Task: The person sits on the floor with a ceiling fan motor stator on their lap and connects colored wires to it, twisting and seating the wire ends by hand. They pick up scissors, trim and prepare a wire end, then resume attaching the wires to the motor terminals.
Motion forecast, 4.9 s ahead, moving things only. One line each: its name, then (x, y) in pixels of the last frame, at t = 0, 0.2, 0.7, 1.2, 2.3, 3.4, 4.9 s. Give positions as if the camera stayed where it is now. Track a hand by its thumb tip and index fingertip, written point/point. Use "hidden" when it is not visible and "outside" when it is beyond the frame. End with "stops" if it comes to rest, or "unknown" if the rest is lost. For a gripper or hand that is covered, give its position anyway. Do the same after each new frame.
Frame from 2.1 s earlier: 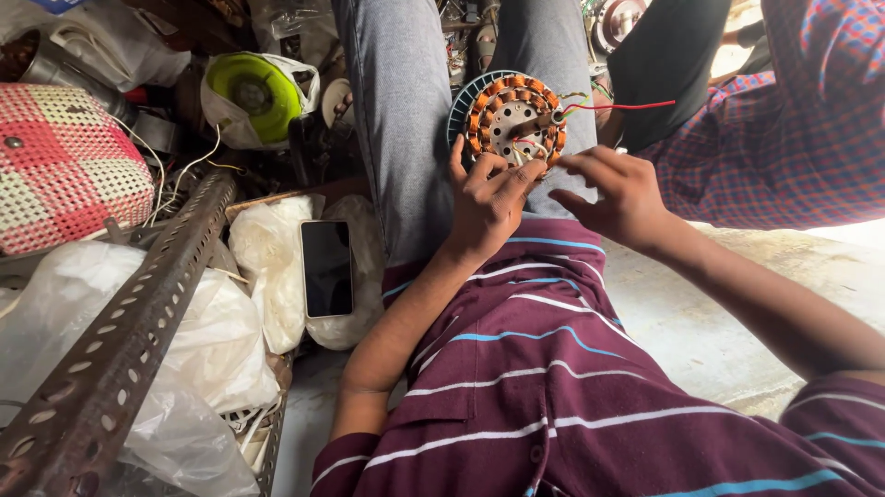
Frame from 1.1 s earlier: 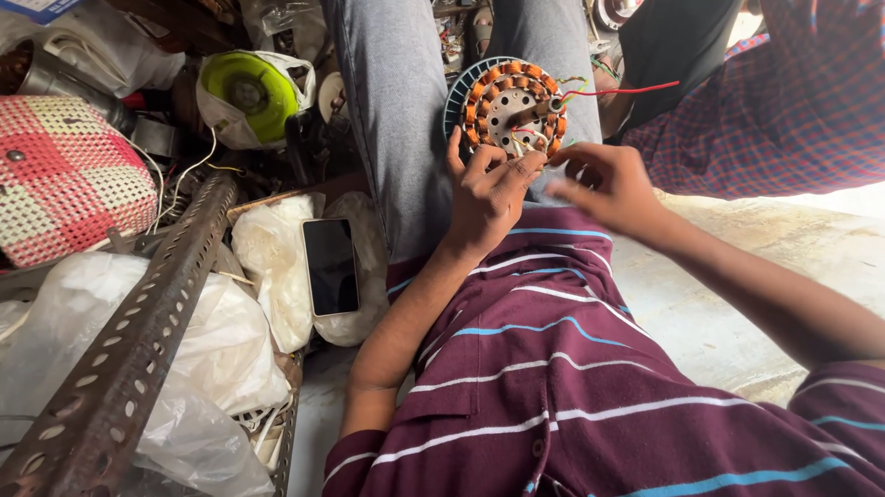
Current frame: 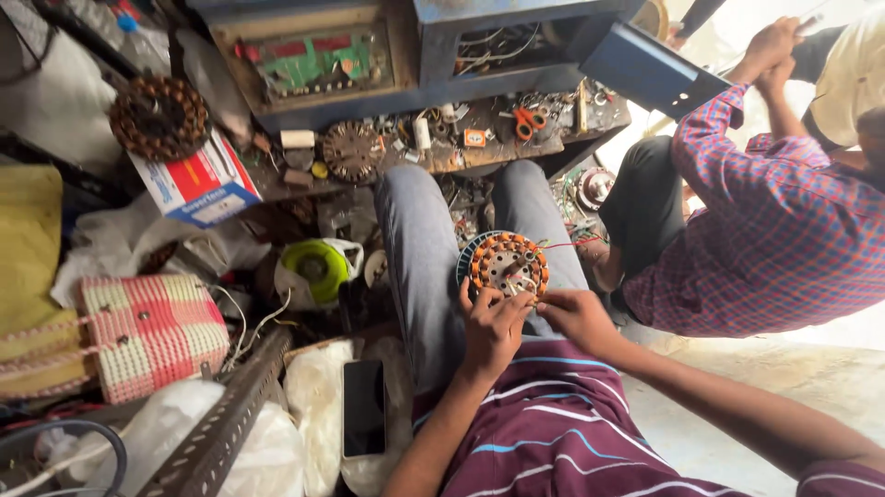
left hand: (529, 307)/(531, 293) (530, 307)/(531, 293) (529, 304)/(535, 293) (535, 305)/(538, 292) (530, 305)/(532, 294) (527, 305)/(541, 288) (510, 299)/(515, 292)
right hand: (542, 306)/(542, 302) (542, 315)/(542, 303) (547, 312)/(547, 303) (548, 309)/(549, 300) (545, 310)/(543, 321) (541, 311)/(538, 308) (540, 313)/(534, 303)

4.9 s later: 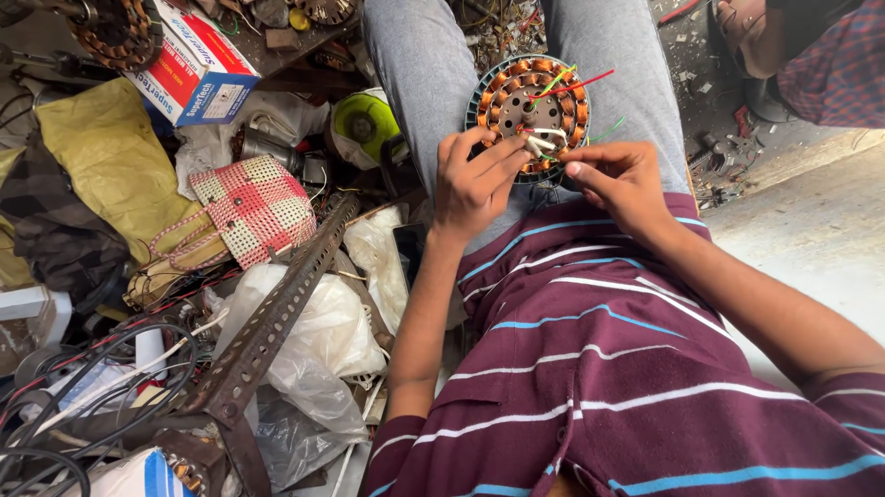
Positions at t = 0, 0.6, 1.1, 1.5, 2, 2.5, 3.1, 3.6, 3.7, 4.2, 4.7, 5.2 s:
left hand: (520, 162)/(523, 152) (530, 158)/(539, 144) (529, 156)/(535, 144) (532, 156)/(537, 144) (532, 156)/(539, 143) (530, 153)/(538, 142) (529, 153)/(537, 143) (530, 161)/(544, 151) (531, 161)/(543, 149) (533, 161)/(557, 136) (520, 153)/(534, 119) (512, 140)/(522, 128)
right hand: (570, 170)/(563, 158) (560, 159)/(557, 154) (559, 159)/(565, 149) (547, 165)/(552, 151) (555, 164)/(558, 154) (553, 162)/(558, 154) (555, 165)/(555, 159) (552, 163)/(558, 162) (550, 166)/(557, 164) (547, 168)/(556, 162) (527, 167)/(539, 153) (533, 163)/(542, 154)

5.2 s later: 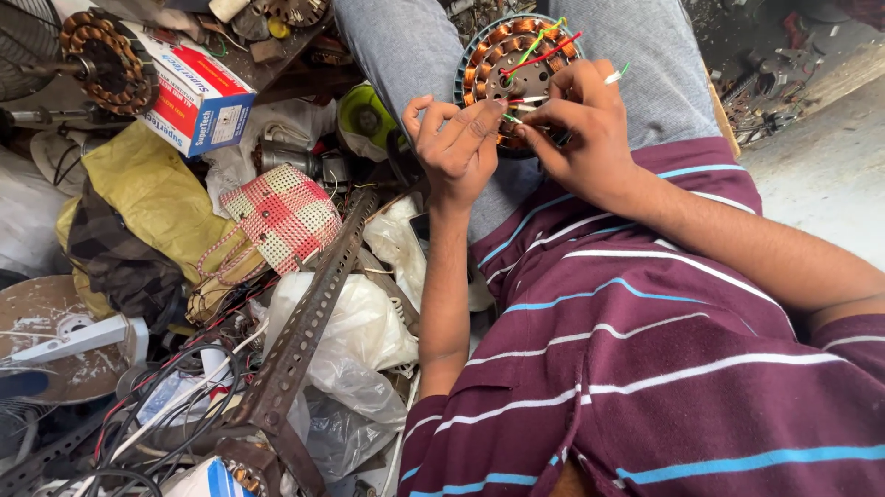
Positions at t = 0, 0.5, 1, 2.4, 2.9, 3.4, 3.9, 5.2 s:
left hand: (498, 112)/(503, 98) (521, 116)/(514, 103) (521, 112)/(514, 108) (520, 121)/(517, 102) (520, 119)/(515, 101) (523, 117)/(522, 93) (527, 122)/(520, 108) (536, 69)/(526, 43)
right hand: (524, 132)/(531, 121) (552, 98)/(559, 85) (542, 109)/(539, 90) (547, 119)/(545, 99) (556, 120)/(547, 106) (555, 118)/(550, 101) (546, 124)/(535, 110) (551, 125)/(540, 111)

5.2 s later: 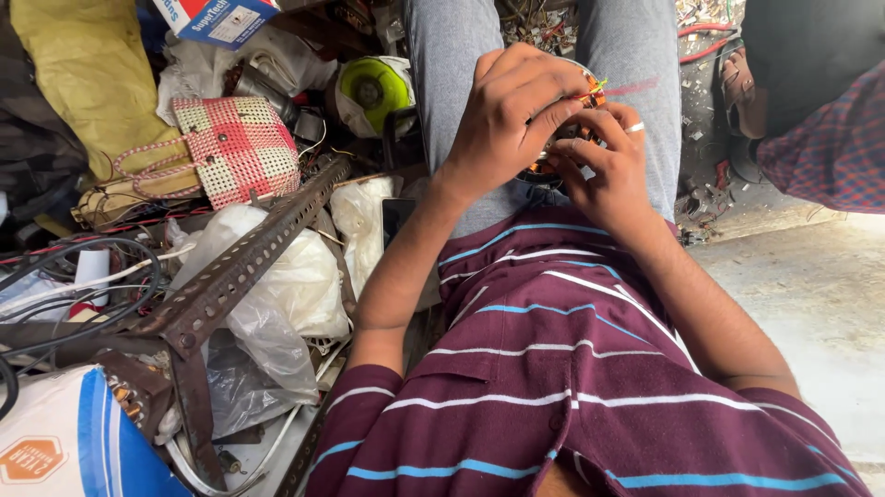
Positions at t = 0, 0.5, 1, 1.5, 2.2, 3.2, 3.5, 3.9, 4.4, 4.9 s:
ceiling fan stator with copper coils and colored wires: (556, 116) (548, 119) (559, 119) (570, 123) (571, 130) (557, 129) (546, 126) (540, 129) stops
left hand: (580, 101)/(581, 76) (563, 110)/(555, 65) (576, 107)/(569, 96) (560, 106)/(558, 96) (567, 118)/(567, 109) (563, 128)/(555, 113) (536, 170)/(534, 141) (534, 166)/(535, 157) (520, 156)/(519, 148) (523, 159)/(525, 151)

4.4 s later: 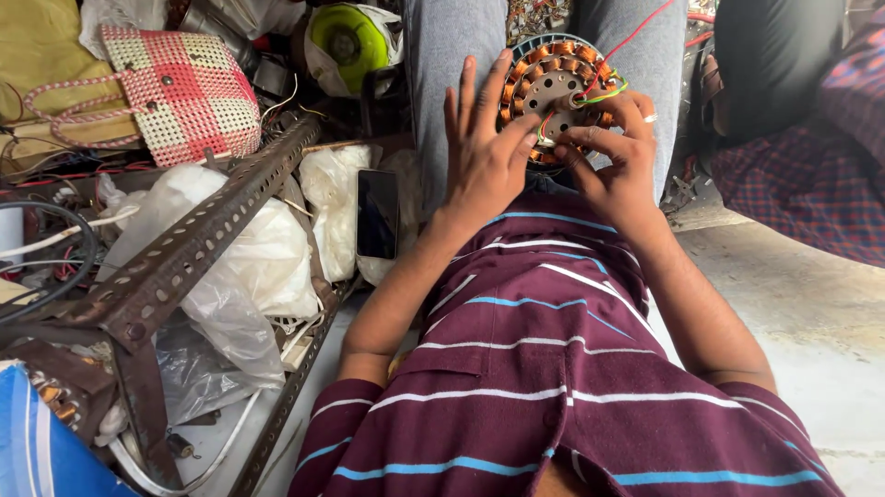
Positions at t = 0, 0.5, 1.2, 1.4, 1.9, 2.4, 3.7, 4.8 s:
left hand: (536, 131)/(534, 123) (537, 135)/(538, 126) (547, 147)/(545, 138) (546, 147)/(544, 138) (541, 142)/(539, 127) (537, 139)/(528, 88) (552, 148)/(560, 128) (549, 144)/(549, 125)

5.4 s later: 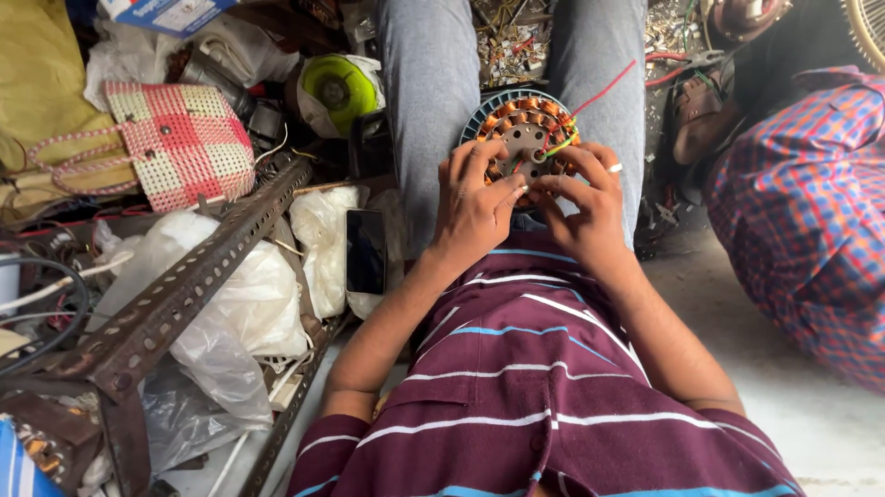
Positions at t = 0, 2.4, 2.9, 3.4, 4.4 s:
ceiling fan stator with copper coils and colored wires: (527, 149) (528, 157) (526, 161) (542, 154) (544, 153)
small white piece of insulation paper: hidden hidden outside (636, 219) (562, 248)
left hand: (521, 192)/(522, 178) (526, 197)/(520, 189) (525, 198)/(520, 189) (516, 203)/(511, 185) (559, 248)/(551, 247)
right hand: (535, 198)/(540, 182) outside outside (662, 223)/(665, 223) (569, 252)/(568, 243)

